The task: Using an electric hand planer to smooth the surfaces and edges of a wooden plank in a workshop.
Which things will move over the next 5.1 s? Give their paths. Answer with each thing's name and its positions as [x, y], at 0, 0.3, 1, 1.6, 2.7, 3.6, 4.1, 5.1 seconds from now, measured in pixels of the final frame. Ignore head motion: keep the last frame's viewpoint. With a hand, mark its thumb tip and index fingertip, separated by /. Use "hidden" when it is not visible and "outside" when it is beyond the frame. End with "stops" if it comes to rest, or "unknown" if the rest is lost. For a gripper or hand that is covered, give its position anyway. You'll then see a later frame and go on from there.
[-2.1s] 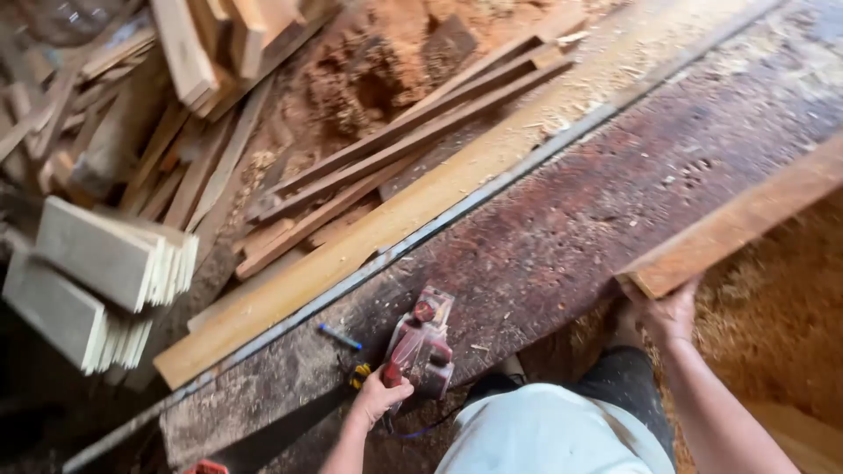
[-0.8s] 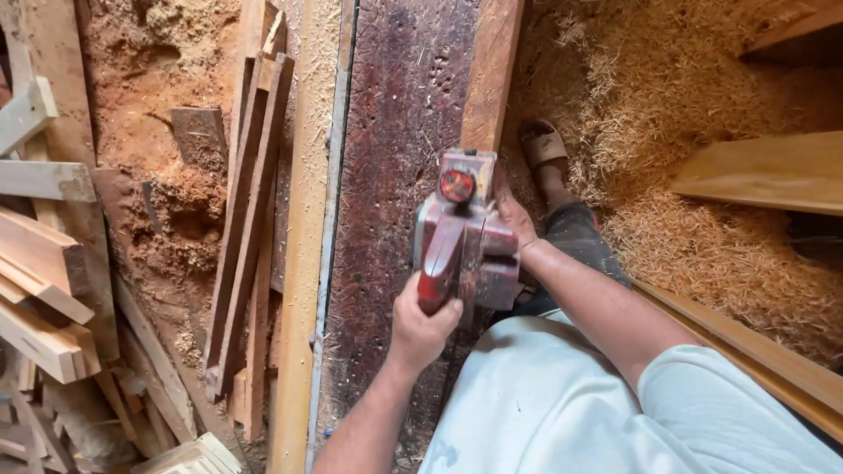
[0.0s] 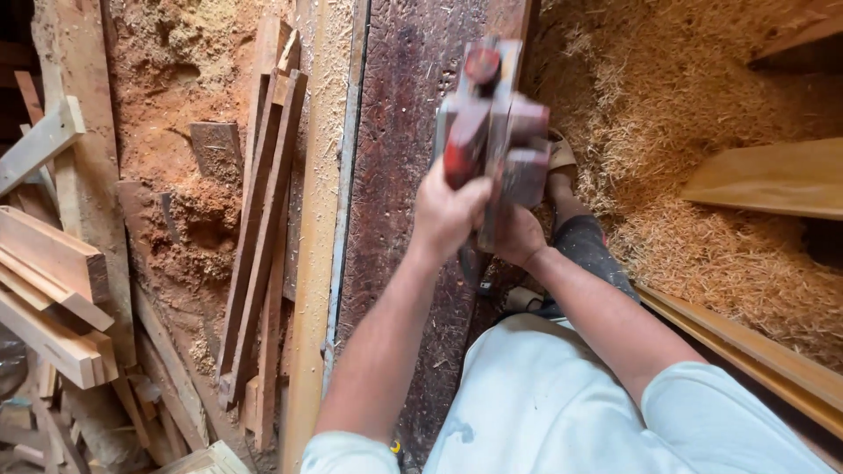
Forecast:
red electric hand planer: [487, 132] [466, 281] [508, 38] [467, 284] outside [462, 255] [471, 192] [456, 287]
thick wooden plank: [507, 33] [496, 86] [483, 198] [498, 87] [502, 76] [490, 84] [497, 70] [490, 96]
left hand: [488, 186]/[481, 180] [461, 349]/[455, 336] [504, 73]/[501, 68] [462, 352]/[454, 340] outside [458, 317]/[448, 308] [464, 249]/[454, 243] [452, 354]/[442, 345]
right hand: [484, 220]/[487, 217] [503, 225]/[503, 177] [493, 209]/[499, 178] [504, 214]/[501, 173] [484, 229]/[489, 183] [493, 220]/[494, 190] [490, 221]/[491, 187] [496, 226]/[491, 171]

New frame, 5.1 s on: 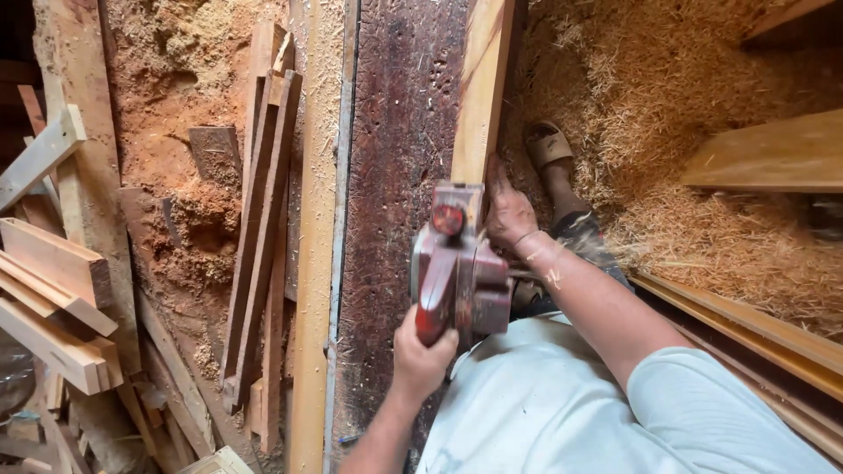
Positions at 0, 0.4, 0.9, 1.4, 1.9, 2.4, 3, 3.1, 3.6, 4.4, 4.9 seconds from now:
red electric hand planer: [456, 270] [464, 178] outside [455, 234] [461, 178] outside outside [475, 43] [446, 276] outside [462, 126]
thick wooden plank: [483, 82] [489, 59] [477, 165] [486, 64] [490, 47] [487, 77] [473, 161] [470, 198] [481, 83] [482, 107] [488, 30]
left hand: [454, 337]/[444, 328] [464, 240]/[453, 232] [478, 15]/[476, 14] [455, 297]/[445, 287] [461, 244]/[449, 238] outside [478, 2]/outside [468, 99]/[463, 92] [435, 343]/[429, 338] outside [453, 187]/[447, 177]
right hand: [495, 212]/[487, 156] [475, 202]/[486, 154] [483, 210]/[496, 158] [489, 212]/[484, 163] [477, 213]/[475, 198] [477, 215]/[490, 163] [472, 213]/[490, 162] [478, 218]/[488, 149] [472, 228]/[487, 159] [478, 205]/[490, 156] [476, 228]/[474, 183]

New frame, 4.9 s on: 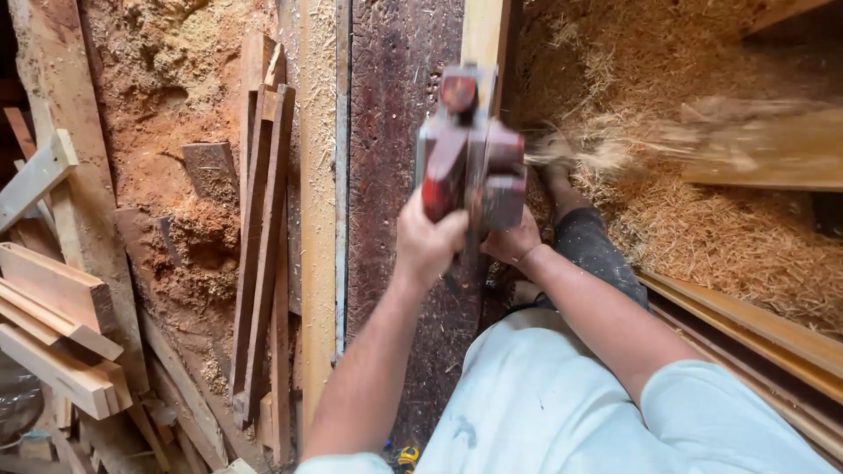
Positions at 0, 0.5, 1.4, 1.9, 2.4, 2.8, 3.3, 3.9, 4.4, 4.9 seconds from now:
red electric hand planer: [468, 158] [457, 280] outside [463, 188] [453, 272] [467, 107] outside [372, 296] [390, 316] [391, 318]
thick wooden plank: [486, 46] [479, 98] [481, 122] [484, 55] [477, 84] [488, 1] [490, 62] [472, 80] [455, 114] [475, 102]
left hand: [462, 220]/[455, 209] [451, 350]/[440, 346] outside [459, 248]/[455, 231] [450, 339]/[438, 342] [467, 159]/[454, 154] outside [379, 335]/[377, 330] [406, 354]/[403, 354] [407, 356]/[402, 356]
right hand: [481, 244]/[477, 199] [489, 226]/[486, 173] [493, 226]/[492, 177] [467, 215]/[488, 188] [492, 223]/[489, 172] [482, 222]/[482, 198] [482, 223]/[485, 184] [466, 245]/[488, 175] [444, 247]/[455, 190] [501, 209]/[516, 209]

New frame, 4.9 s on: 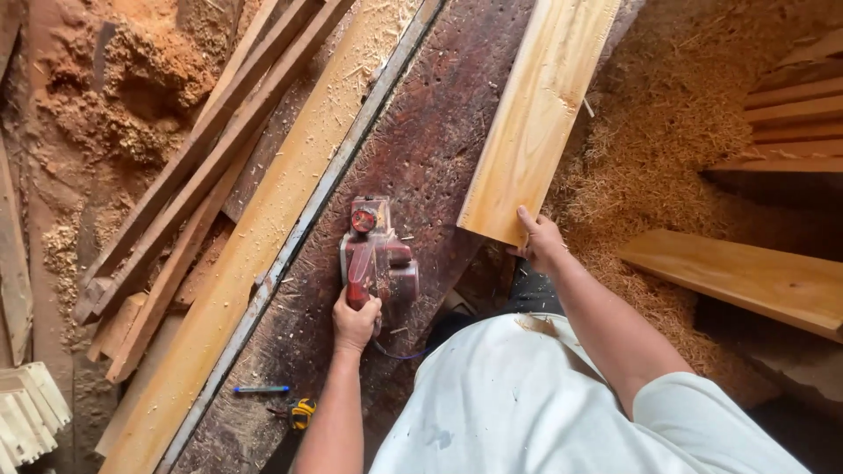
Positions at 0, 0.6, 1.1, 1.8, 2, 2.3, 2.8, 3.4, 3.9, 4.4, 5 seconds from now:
red electric hand planer: [375, 258] [377, 259] [377, 259] [383, 268] [373, 269] [388, 267] [512, 248] [555, 193] [576, 169] [532, 217] [716, 1]
thick wooden plank: [547, 103] [549, 126] [586, 93] [609, 65] [610, 64] [614, 59] [565, 101] [561, 96] [559, 91] [568, 99] [512, 176]
left hand: [380, 300]/[374, 299] [432, 266]/[396, 237] [487, 259]/[470, 223] [370, 266]/[336, 255] [372, 294]/[367, 289] [384, 271]/[383, 274] [480, 275]/[479, 296] [527, 223]/[515, 246] [550, 191]/[534, 220] [502, 254]/[490, 271] outside/[670, 33]
right hand: [521, 205]/[523, 213] [521, 225]/[530, 236] [469, 274]/[496, 212] [482, 223]/[547, 174] [480, 217]/[543, 172] [478, 212]/[540, 173] [487, 204]/[526, 175] [515, 197]/[528, 177] [509, 205]/[516, 185] [487, 211]/[529, 182] [500, 208]/[530, 184]

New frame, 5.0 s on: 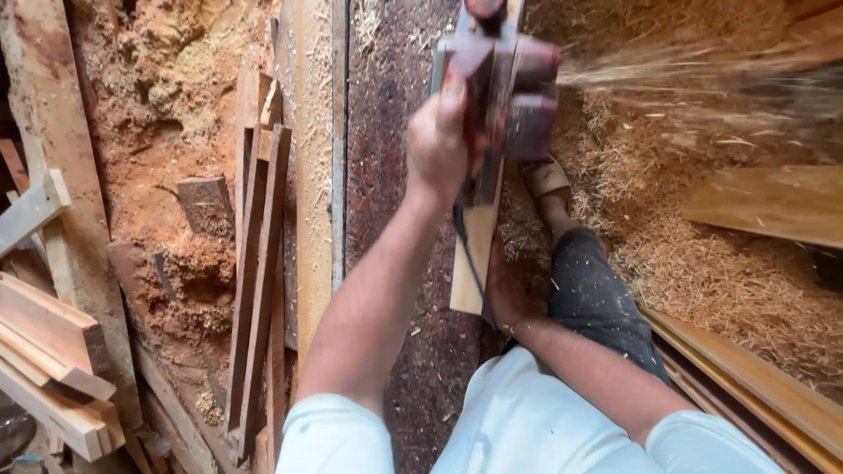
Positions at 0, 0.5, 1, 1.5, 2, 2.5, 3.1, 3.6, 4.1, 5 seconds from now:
red electric hand planer: [493, 90] [461, 274] [456, 332] [487, 153] outside [362, 297] [388, 384] [391, 389] [394, 383] [387, 379]
thick wooden plank: [477, 237] [488, 118] [486, 134] [501, 32] [495, 142] [484, 118] [459, 180] [437, 177] [367, 328] [418, 271]
left hand: [457, 79]/[479, 125] [424, 312]/[456, 321] [427, 399]/[449, 397] [460, 176]/[477, 206] outside [342, 314]/[365, 329] [374, 423]/[396, 428] [373, 424]/[399, 429] [372, 418]/[395, 416] [410, 369]/[422, 336]
right hand: [478, 274]/[499, 235] [488, 253]/[507, 242] [503, 246]/[497, 222] [492, 269]/[494, 240] [473, 286]/[495, 243] [458, 281]/[502, 215] [494, 260]/[525, 228] [480, 278]/[495, 271] [453, 408]/[420, 304] [480, 393]/[467, 342]

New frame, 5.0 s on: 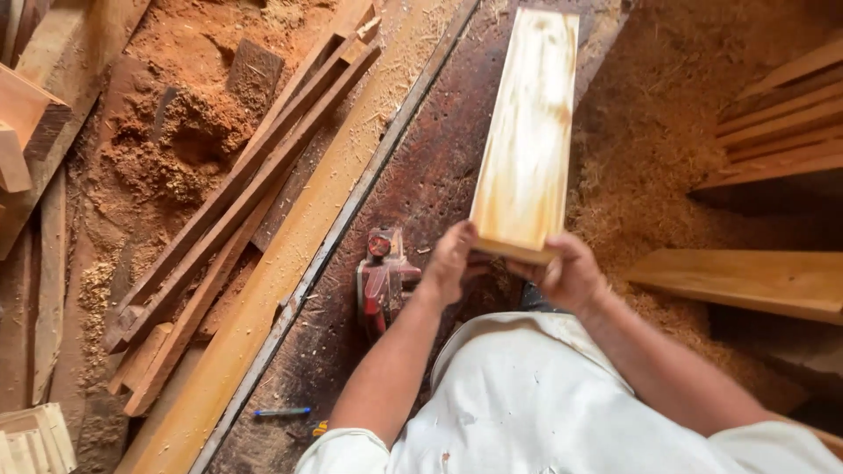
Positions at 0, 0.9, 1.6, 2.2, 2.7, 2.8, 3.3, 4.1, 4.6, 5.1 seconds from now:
red electric hand planer: [385, 282] [385, 282] [385, 282] [387, 286] [457, 225] [492, 218] [520, 194] outside [493, 82] [394, 288]
thick wooden plank: [531, 132] [514, 131] [589, 59] [565, 104] [558, 122] [560, 118] [564, 102] [541, 140] [583, 79] [579, 80]
left hand: [470, 223]/[468, 221] [465, 253]/[445, 217] [527, 209]/[510, 181] [386, 309]/[360, 305] [461, 273]/[450, 260] [487, 264]/[476, 249] [512, 234]/[506, 226] outside [504, 55]/[511, 53] [392, 316]/[389, 314]
right hand: [546, 237]/[529, 215] [521, 170]/[536, 140] [573, 63]/[598, 48] [499, 229]/[543, 179] [498, 223]/[548, 166] [500, 222]/[546, 170] [509, 212]/[526, 187] [499, 234]/[532, 198] [515, 225]/[544, 178] [508, 191]/[557, 172]

